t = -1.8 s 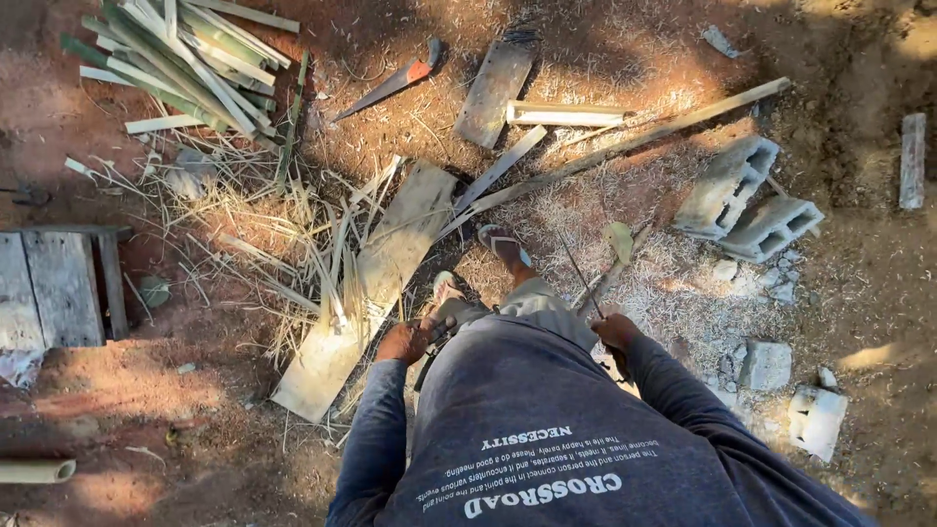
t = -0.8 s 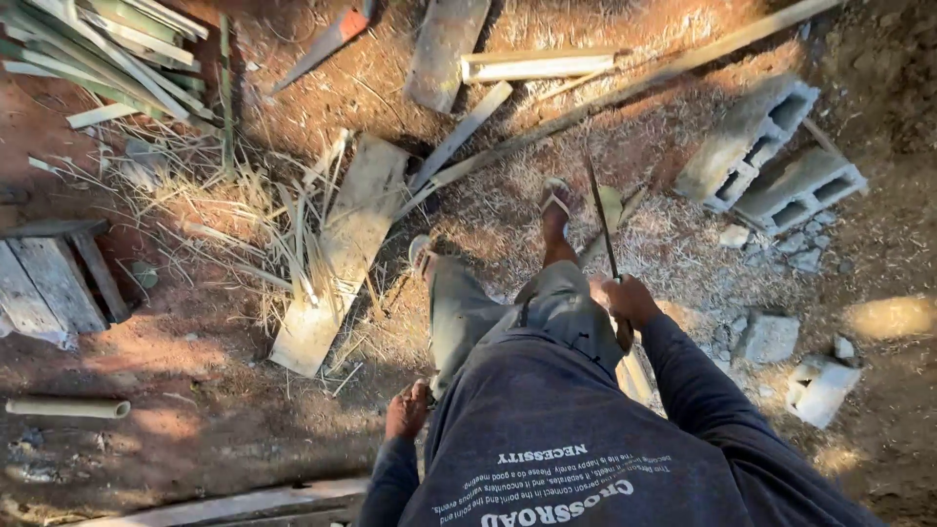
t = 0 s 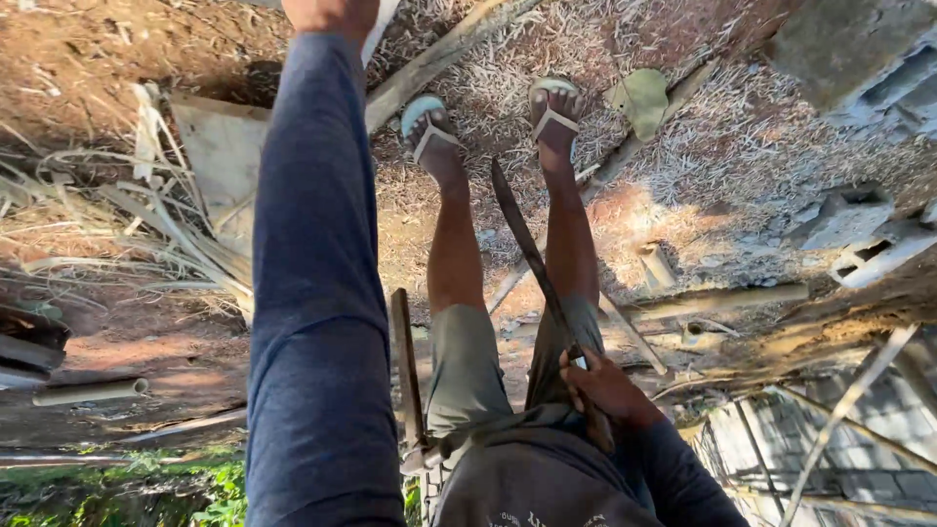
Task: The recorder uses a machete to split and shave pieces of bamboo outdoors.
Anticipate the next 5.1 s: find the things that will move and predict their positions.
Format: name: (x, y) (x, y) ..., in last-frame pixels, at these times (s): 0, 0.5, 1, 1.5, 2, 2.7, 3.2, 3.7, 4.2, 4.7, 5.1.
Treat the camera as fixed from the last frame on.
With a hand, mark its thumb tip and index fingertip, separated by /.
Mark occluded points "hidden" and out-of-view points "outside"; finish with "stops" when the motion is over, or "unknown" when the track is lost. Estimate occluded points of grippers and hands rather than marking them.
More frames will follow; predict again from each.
machete: (533, 263) (524, 242) (660, 258) (731, 471) outside outside outside outside outside outside (175, 479)
split bamboo section: (526, 2) (558, 158) (590, 311) (690, 353) (407, 520) (237, 510) outside (168, 356) (120, 351) outside outside
thin bamboo strip: outside (644, 119) (672, 239) (787, 266) (578, 394) (256, 443) outside outside hidden hidden hidden
right hand: (565, 373)/(561, 368) (552, 354)/(547, 346) (650, 345)/(611, 333) (664, 485)/(683, 430) outside outside outside outside outside outside (297, 516)/(294, 504)

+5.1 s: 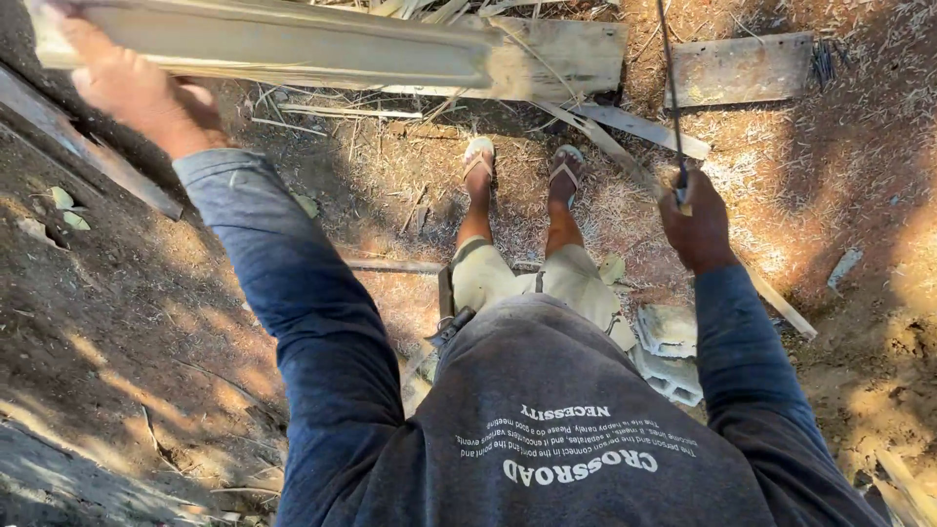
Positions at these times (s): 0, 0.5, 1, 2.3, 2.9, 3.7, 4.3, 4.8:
machete: (674, 102) (635, 93) (463, 77) (453, 73) (451, 57) (445, 55) (452, 41) (420, 71)
split bamboo section: (271, 41) (352, 58) (433, 65) (433, 63) (437, 59) (439, 55) (440, 52) (419, 62)
left hand: (124, 26)/(84, 8) (245, 37)/(247, 34) (421, 61)/(415, 54) (433, 80)/(421, 52) (444, 48)/(434, 41) unknown
right hand: (656, 191)/(674, 188) (621, 183)/(628, 189) (480, 122)/(485, 136) (462, 97)/(477, 115) (456, 84)/(471, 105) (448, 74)/(466, 91) (456, 59)/(469, 75) (454, 104)/(472, 111)

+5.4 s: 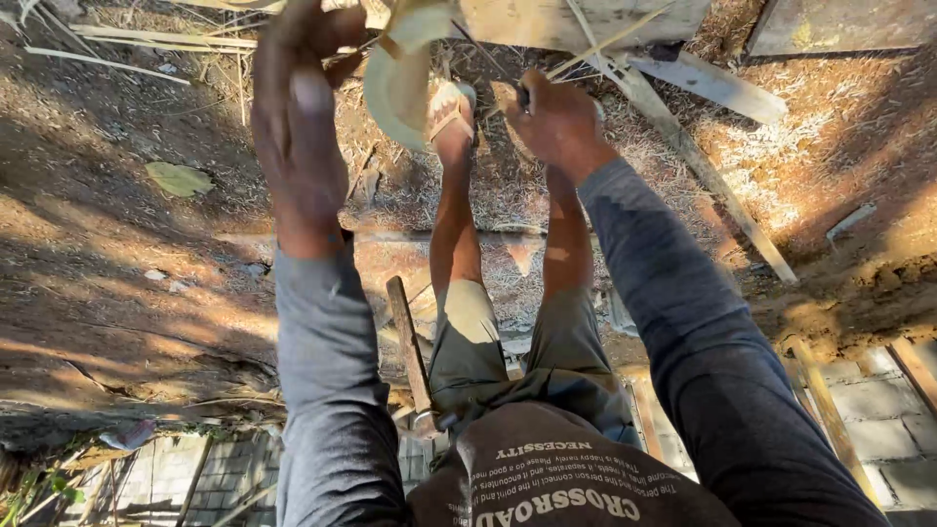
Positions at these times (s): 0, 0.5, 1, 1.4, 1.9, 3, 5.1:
machete: (490, 62) (429, 97) (544, 88) (416, 139) (424, 148) (392, 121) (498, 43)
split bamboo section: (403, 70) (267, 80) (275, 91) (373, 98) (373, 108) (397, 57) hidden
left hand: (312, 83)/(322, 22) (212, 109)/(190, 60) (281, 87)/(264, 64) (384, 104)/(352, 74) (389, 102)/(374, 98) (408, 51)/(368, 22) unknown
right hand: (508, 104)/(532, 97) (420, 173)/(424, 159) (550, 176)/(551, 177) (460, 228)/(469, 208) (457, 235)/(470, 219) (452, 205)/(471, 185) (496, 93)/(516, 90)

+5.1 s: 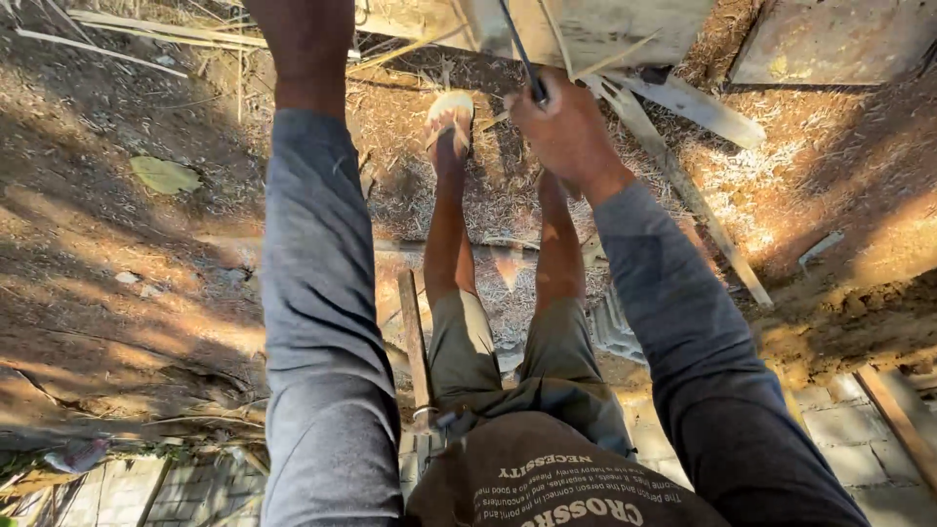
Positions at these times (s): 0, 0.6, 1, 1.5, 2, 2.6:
machete: (518, 44) (636, 112) (623, 122) (557, 146) (579, 149) (605, 151)
split bamboo section: hidden (482, 96) (540, 117) (521, 101) (499, 108) (635, 99)
right hand: (513, 93)/(533, 93) (631, 216)/(636, 208) (604, 196)/(598, 194) (555, 250)/(556, 234) (525, 116)/(532, 116) (634, 257)/(622, 244)

